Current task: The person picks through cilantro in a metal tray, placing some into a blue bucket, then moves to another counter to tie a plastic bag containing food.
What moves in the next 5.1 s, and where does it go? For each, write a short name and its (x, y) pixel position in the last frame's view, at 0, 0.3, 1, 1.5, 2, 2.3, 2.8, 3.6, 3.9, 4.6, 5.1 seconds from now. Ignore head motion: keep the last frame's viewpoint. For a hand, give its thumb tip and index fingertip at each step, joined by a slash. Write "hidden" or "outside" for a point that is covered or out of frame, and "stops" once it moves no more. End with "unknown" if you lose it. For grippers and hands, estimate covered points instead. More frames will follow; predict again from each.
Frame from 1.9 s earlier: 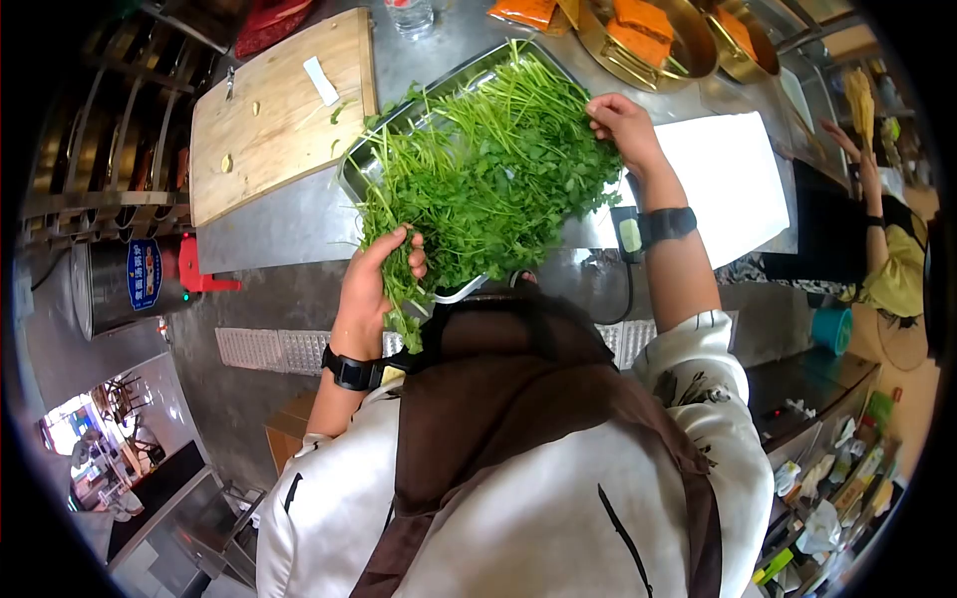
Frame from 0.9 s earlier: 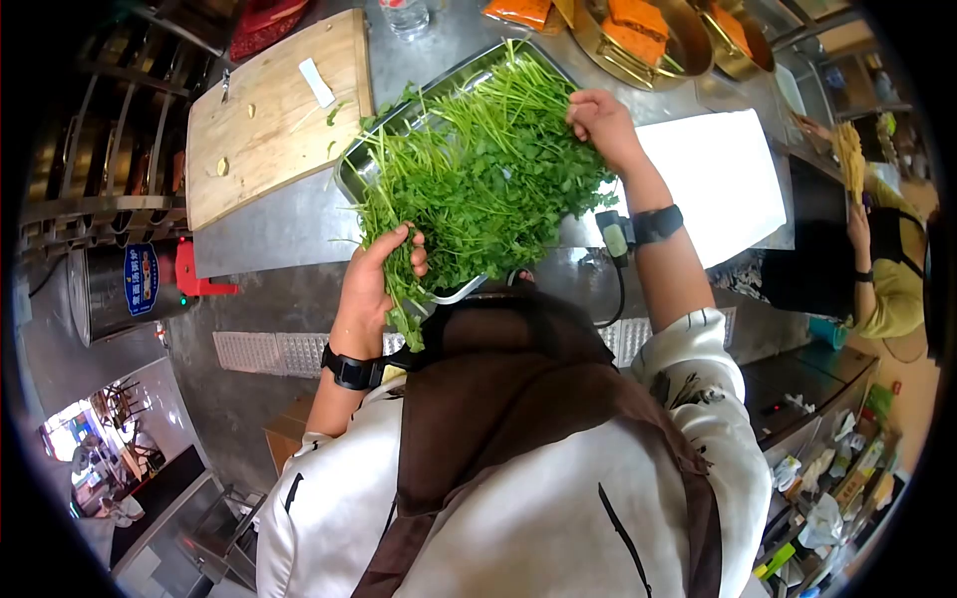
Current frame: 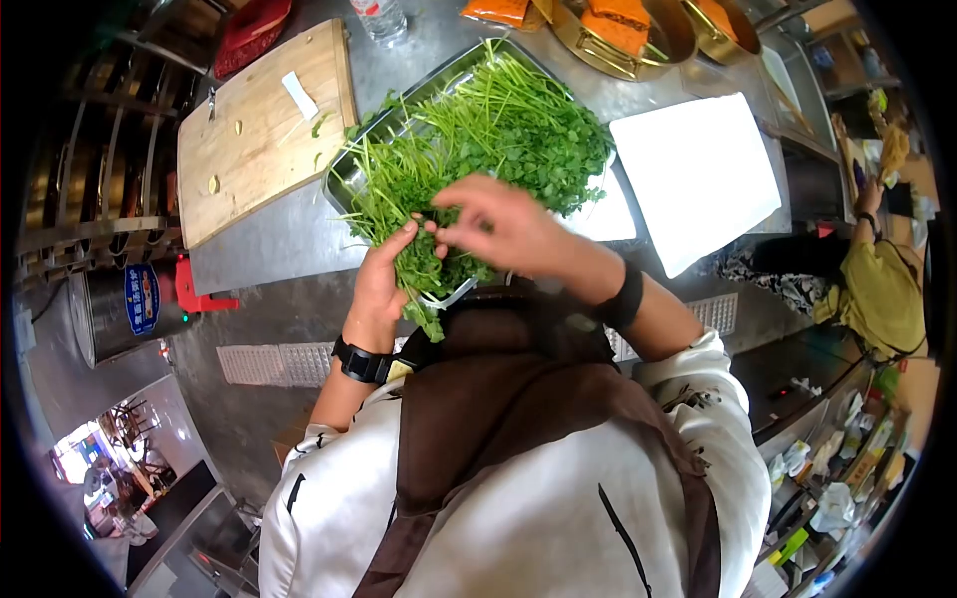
small bunch of cilantro: (416, 266) (392, 273) (430, 264) (423, 274) (392, 281) (373, 295) (367, 301) (370, 303) (376, 298) (389, 291) (390, 290)
left hand: (410, 221)/(421, 217) (384, 227)/(394, 225) (433, 213)/(450, 204) (433, 229)/(442, 221) (388, 236)/(403, 236) (366, 250)/(377, 251) (360, 258)/(373, 257) (364, 258)/(377, 256) (370, 252)/(384, 245) (381, 242)/(387, 252) (385, 240)/(391, 251)
right hand: (461, 220)/(457, 197) (553, 121)/(563, 120) (482, 195)/(478, 194) (475, 219)/(461, 199) (480, 186)/(482, 187) (503, 144)/(505, 141) (517, 119)/(517, 122) (507, 116)/(505, 118) (524, 102)/(525, 100) (490, 176)/(490, 151) (501, 135)/(495, 132)

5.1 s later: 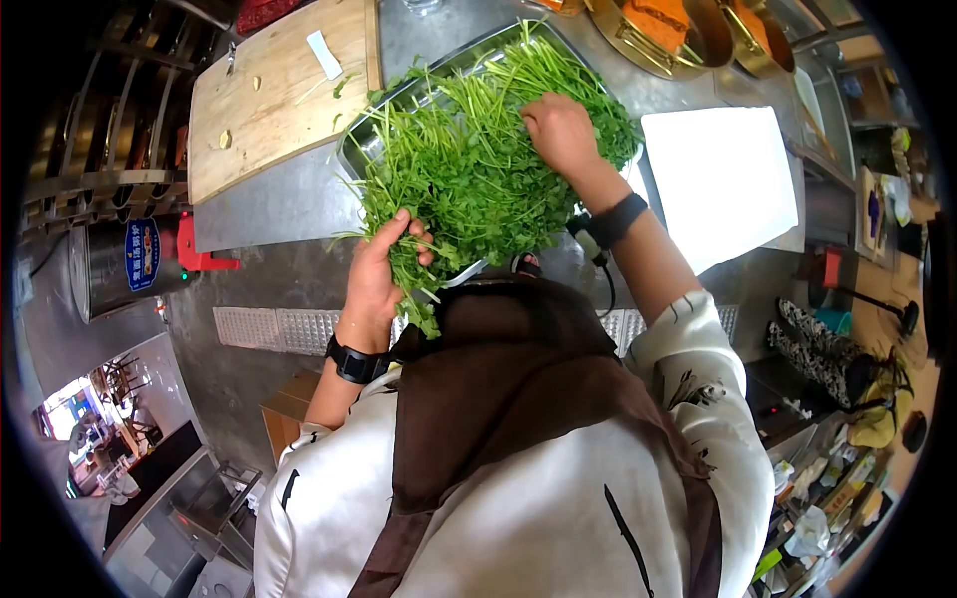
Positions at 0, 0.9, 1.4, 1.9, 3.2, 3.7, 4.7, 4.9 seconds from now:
small bunch of cilantro: (402, 260) (393, 263) (403, 257) (407, 251) (418, 238) (404, 248) (418, 257) (385, 259)
left hand: (402, 208)/(407, 219) (390, 213)/(397, 222) (404, 207)/(408, 212) (411, 201)/(414, 205) (415, 185)/(432, 184) (412, 204)/(424, 189) (412, 205)/(425, 187) (375, 205)/(386, 192)
right hand: (532, 115)/(525, 111) (555, 72)/(552, 72) (608, 111)/(602, 110) (665, 120)/(649, 119) (487, 224)/(477, 185) (547, 130)/(553, 130) (473, 267)/(464, 249) (519, 198)/(517, 176)

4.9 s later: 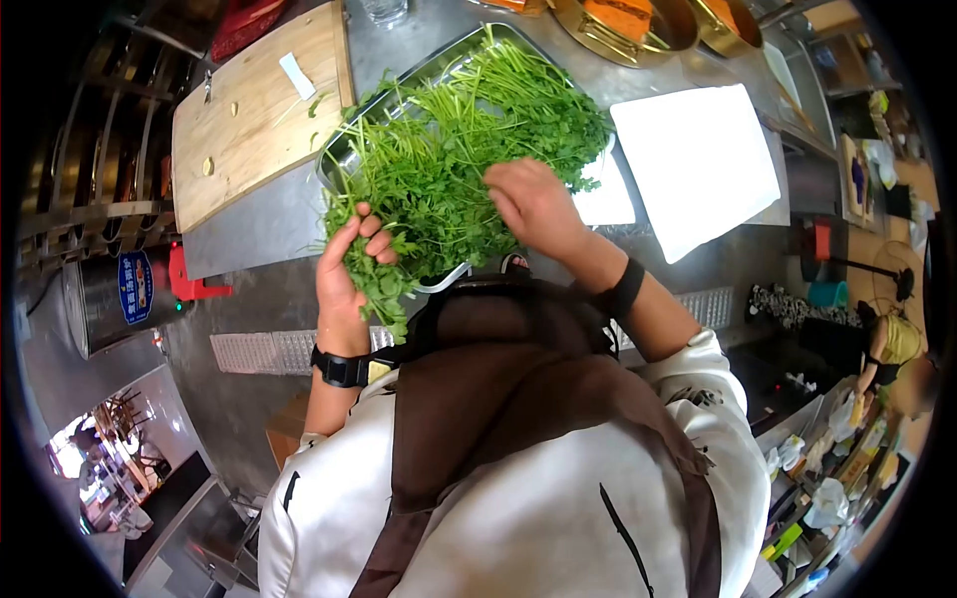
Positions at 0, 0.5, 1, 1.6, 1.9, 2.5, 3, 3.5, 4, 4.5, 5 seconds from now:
small bunch of cilantro: (368, 268) (353, 275) (347, 281) (336, 300) (347, 296) (370, 289) (357, 293) (358, 290) (358, 292) (350, 296) (328, 301)
left hand: (354, 216)/(364, 203) (337, 229)/(345, 219) (330, 240)/(335, 230) (317, 260)/(322, 251) (330, 250)/(339, 238) (355, 245)/(359, 235) (345, 249)/(349, 241) (348, 245)/(351, 237) (345, 247)/(350, 241) (337, 255)/(339, 248) (311, 263)/(313, 257)
right hand: (493, 197)/(490, 175) (479, 171)/(478, 157) (489, 86)/(487, 85) (492, 63)/(494, 63) (486, 72)/(487, 70) (440, 181)/(435, 162) (500, 94)/(498, 84) (484, 155)/(483, 140) (441, 245)/(423, 221) (491, 150)/(478, 147) (440, 193)/(450, 174)

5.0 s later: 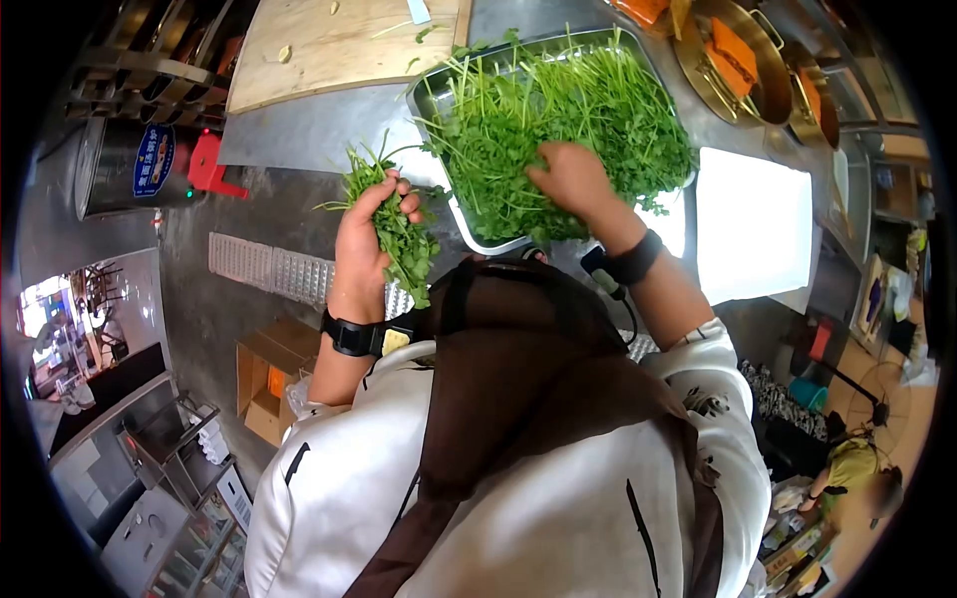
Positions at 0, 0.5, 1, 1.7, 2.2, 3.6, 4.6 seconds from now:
small bunch of cilantro: (392, 224) (392, 226) (394, 221) (395, 222) hidden (464, 229) (456, 231)
right hand: (533, 162)/(546, 148) (612, 123)/(626, 111) (576, 162)/(570, 138) (548, 172)/(545, 159) (534, 159)/(537, 157) (530, 200)/(517, 187) (533, 159)/(537, 160)

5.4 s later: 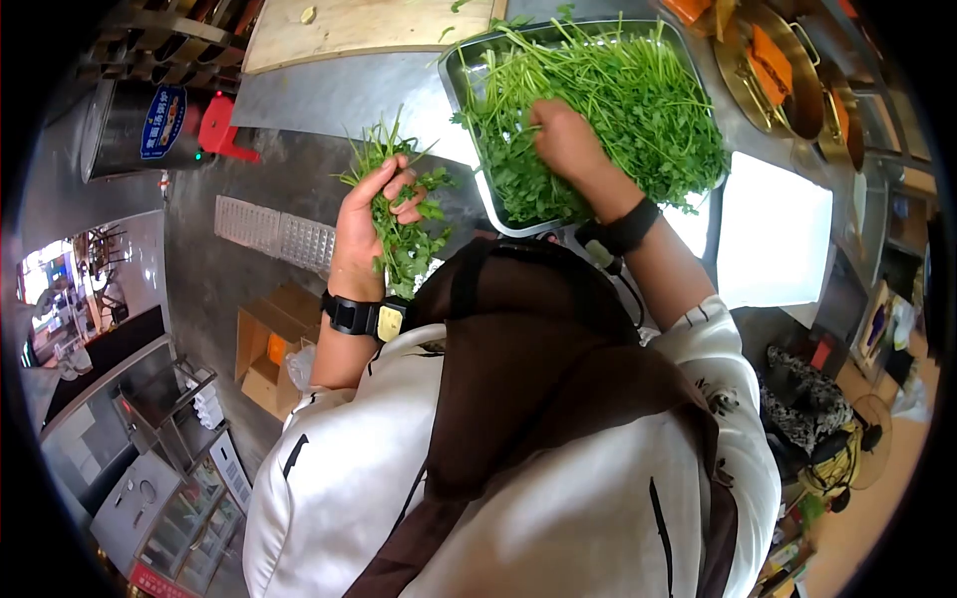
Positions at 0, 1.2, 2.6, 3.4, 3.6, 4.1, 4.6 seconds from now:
small bunch of cilantro: (395, 218) (397, 216) (408, 205) (418, 204) (426, 197) stops
loose pile of cilantro: (595, 123) (595, 124) (600, 120) (612, 116) (616, 115) (629, 122) (622, 123)
left hand: (390, 157)/(400, 161) (395, 156)/(404, 160) (411, 151)/(421, 154) (422, 148)/(430, 150) (433, 143)/(441, 146) unknown
right hand: (546, 124)/(537, 116) (510, 173)/(515, 162) (605, 122)/(618, 118) (593, 145)/(603, 133) (577, 142)/(575, 132) (630, 135)/(633, 121) (600, 144)/(597, 137)

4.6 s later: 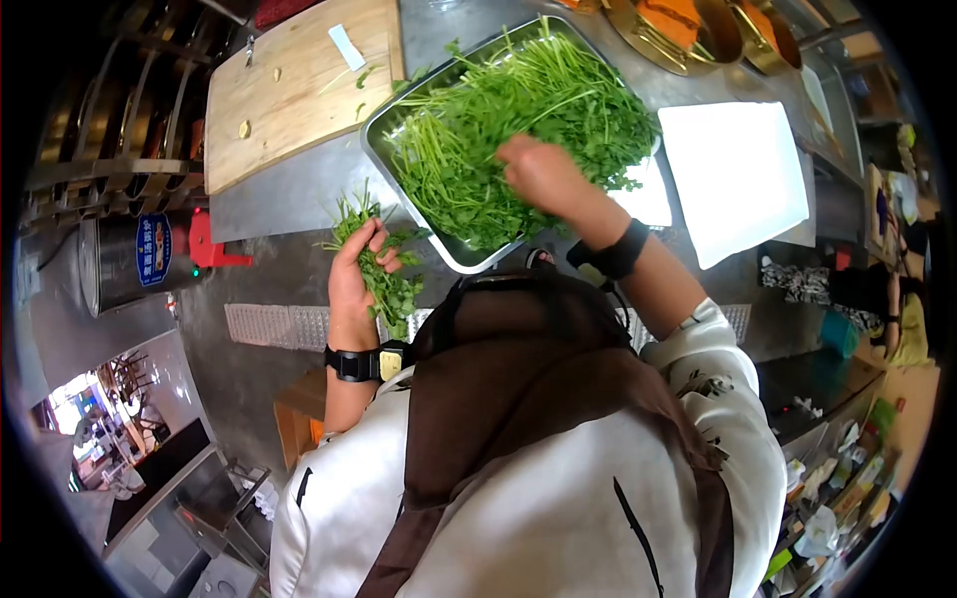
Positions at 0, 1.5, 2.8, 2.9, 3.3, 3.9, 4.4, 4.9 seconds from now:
small bunch of cilantro: (377, 266) (392, 268) (376, 254) (374, 253) (407, 243) (505, 213) (494, 216) (484, 216)
right hand: (518, 160)/(513, 155) (576, 165)/(562, 140) (569, 71)/(572, 69) (576, 64)/(578, 63) (593, 100)/(591, 101) (543, 190)/(545, 190) (552, 143)/(539, 125) (521, 140)/(520, 133)

